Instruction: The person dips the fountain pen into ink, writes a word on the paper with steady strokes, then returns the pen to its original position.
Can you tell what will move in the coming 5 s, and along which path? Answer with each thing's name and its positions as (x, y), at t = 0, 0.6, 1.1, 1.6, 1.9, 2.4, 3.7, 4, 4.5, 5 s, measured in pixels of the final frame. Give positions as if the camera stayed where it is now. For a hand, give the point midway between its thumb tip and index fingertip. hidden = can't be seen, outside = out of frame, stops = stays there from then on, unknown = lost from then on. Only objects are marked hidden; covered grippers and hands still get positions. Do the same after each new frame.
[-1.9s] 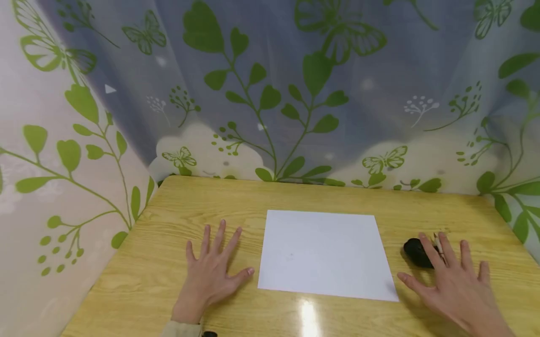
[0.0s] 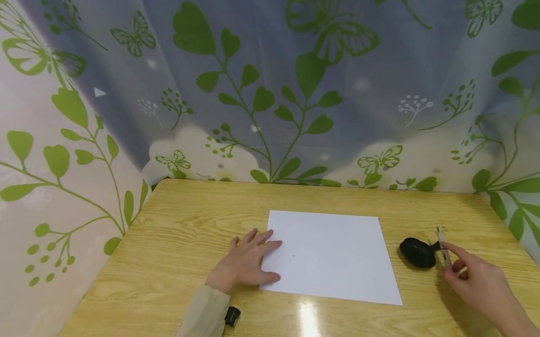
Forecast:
beige fountain pen: (443, 247) (445, 239) (431, 252) (438, 247) (448, 254) (451, 255) (450, 262) (446, 261) stops
right hand: (434, 251) (426, 247) (422, 251) (424, 247) (433, 246) (426, 244) (419, 252) stops

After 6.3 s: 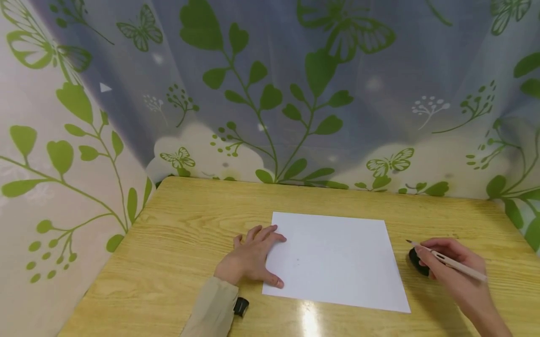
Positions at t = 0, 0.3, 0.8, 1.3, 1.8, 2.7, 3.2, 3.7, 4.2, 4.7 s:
beige fountain pen: (447, 260) (430, 257) (401, 252) (375, 247) (352, 244) (317, 237) (311, 237) (307, 238) (309, 237) (312, 237)
right hand: (410, 242) (395, 241) (372, 238) (349, 235) (330, 236) (299, 234) (294, 236) (292, 237) (294, 237) (297, 237)

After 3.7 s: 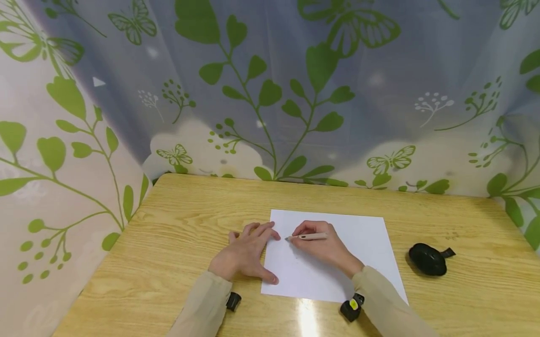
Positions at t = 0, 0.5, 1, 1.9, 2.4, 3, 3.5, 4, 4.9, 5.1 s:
beige fountain pen: (306, 237) (308, 236) (311, 236) (319, 237) (325, 237) (331, 237) (338, 238) (345, 239) (359, 241) (363, 241)
right hand: (291, 235) (293, 235) (296, 235) (304, 237) (309, 237) (315, 237) (320, 238) (326, 238) (339, 238) (342, 239)

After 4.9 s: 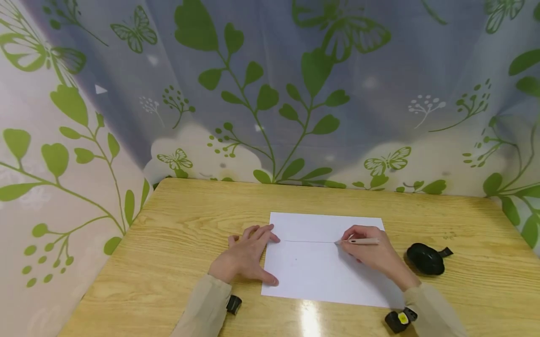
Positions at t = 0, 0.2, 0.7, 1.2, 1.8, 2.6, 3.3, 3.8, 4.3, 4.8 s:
beige fountain pen: (358, 242) (361, 241) (368, 242) (376, 242) (387, 242) (396, 242) (374, 235) (354, 228) (348, 224) (346, 219)
right hand: (338, 239) (340, 239) (347, 240) (355, 241) (364, 241) (372, 241) (351, 230) (334, 224) (330, 221) (329, 217)

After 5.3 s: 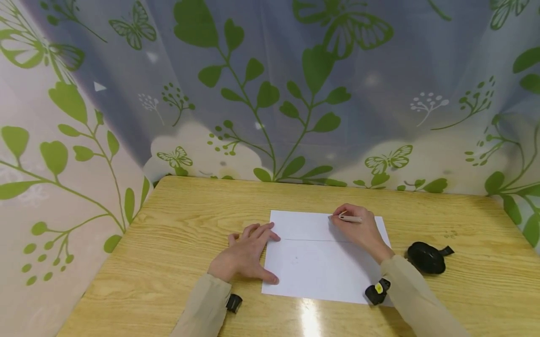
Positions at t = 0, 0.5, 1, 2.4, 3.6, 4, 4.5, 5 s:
beige fountain pen: (346, 218) (347, 219) (347, 220) (347, 226) (348, 231) (350, 233) (349, 235) (346, 238)
right hand: (329, 216) (330, 217) (330, 218) (331, 224) (331, 230) (330, 232) (329, 234) (328, 239)

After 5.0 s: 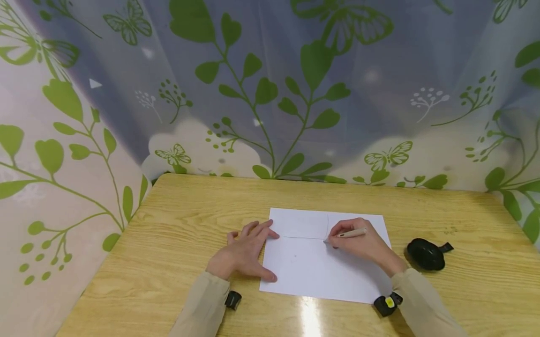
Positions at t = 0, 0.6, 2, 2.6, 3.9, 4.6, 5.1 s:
beige fountain pen: (346, 235) (345, 239) (340, 249) (335, 255) (324, 264) (350, 242) (349, 237)
right hand: (327, 236) (326, 240) (320, 251) (316, 258) (305, 268) (327, 238) (327, 234)

